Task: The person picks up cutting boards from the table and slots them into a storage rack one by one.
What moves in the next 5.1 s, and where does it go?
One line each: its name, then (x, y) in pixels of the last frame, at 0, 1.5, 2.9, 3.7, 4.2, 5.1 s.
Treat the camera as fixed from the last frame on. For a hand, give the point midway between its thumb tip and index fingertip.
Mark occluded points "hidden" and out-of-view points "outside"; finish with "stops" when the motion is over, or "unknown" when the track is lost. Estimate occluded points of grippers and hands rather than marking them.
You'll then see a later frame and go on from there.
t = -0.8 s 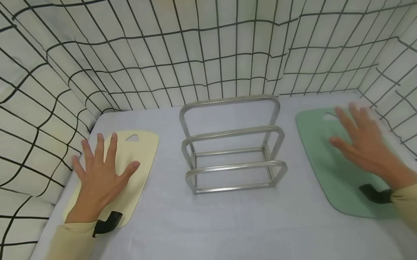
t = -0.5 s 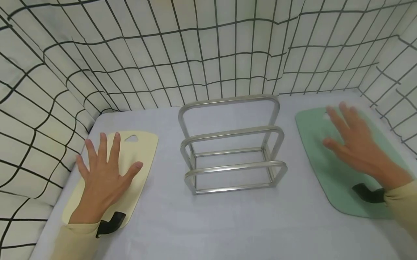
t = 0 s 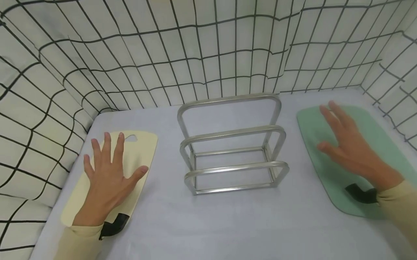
left hand: (128, 150) (144, 159) (154, 159) (165, 161) (171, 164) (180, 166)
right hand: (308, 125) (291, 142) (285, 144) (276, 151) (272, 154) (266, 157)

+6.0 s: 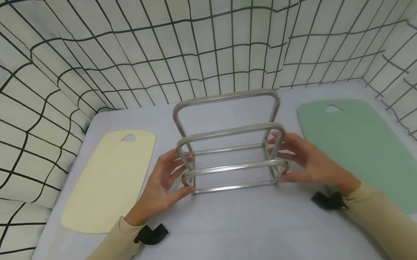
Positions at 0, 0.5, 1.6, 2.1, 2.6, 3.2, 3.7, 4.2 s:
metal storage rack: (231, 142) (231, 141) (230, 140) (229, 137) (228, 134) (227, 131) (226, 128) (225, 126)
left hand: (181, 169) (181, 169) (180, 166) (180, 163) (180, 159) (179, 155) (179, 152) (178, 150)
right hand: (267, 158) (268, 159) (266, 158) (265, 155) (263, 151) (261, 147) (260, 144) (259, 142)

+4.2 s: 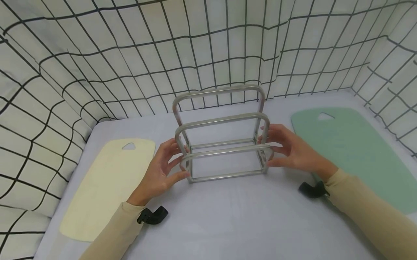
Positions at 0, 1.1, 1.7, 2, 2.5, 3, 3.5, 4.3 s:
metal storage rack: (223, 133) (222, 128) (221, 125) (221, 123) (220, 120) (219, 118) (218, 116) (217, 113)
left hand: (178, 156) (178, 150) (178, 147) (177, 145) (177, 141) (177, 139) (176, 136) (175, 133)
right hand: (255, 148) (253, 143) (252, 138) (252, 136) (250, 133) (250, 131) (248, 128) (246, 125)

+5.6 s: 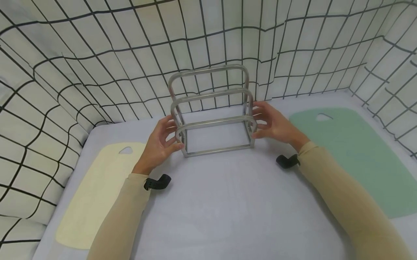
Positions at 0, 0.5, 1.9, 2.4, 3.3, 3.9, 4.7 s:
left hand: (172, 130) (172, 129) (173, 126) (173, 126) (162, 128) (182, 138) (215, 142)
right hand: (242, 122) (242, 120) (241, 117) (241, 117) (270, 113) (300, 108) (321, 112)

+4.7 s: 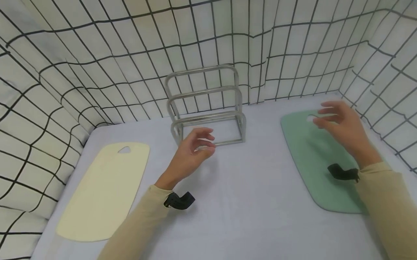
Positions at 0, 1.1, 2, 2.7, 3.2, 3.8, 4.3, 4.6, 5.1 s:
left hand: (206, 141) (246, 145) (265, 137) (271, 136) (272, 138) (272, 140) stops
right hand: (308, 112) (323, 119) (337, 121) (341, 125) (346, 124) (347, 128) (346, 130) stops

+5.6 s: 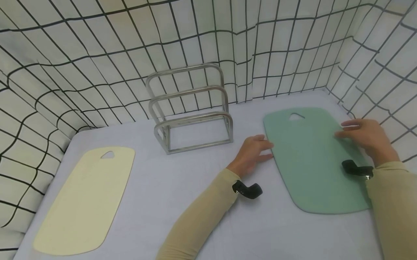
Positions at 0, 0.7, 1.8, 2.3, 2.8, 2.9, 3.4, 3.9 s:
green cutting board: (314, 157) (313, 159) (309, 157) (307, 158) (305, 156) (305, 156) (304, 155) (303, 153)
right hand: (332, 129) (334, 131) (331, 129) (327, 128) (325, 125) (326, 124) stops

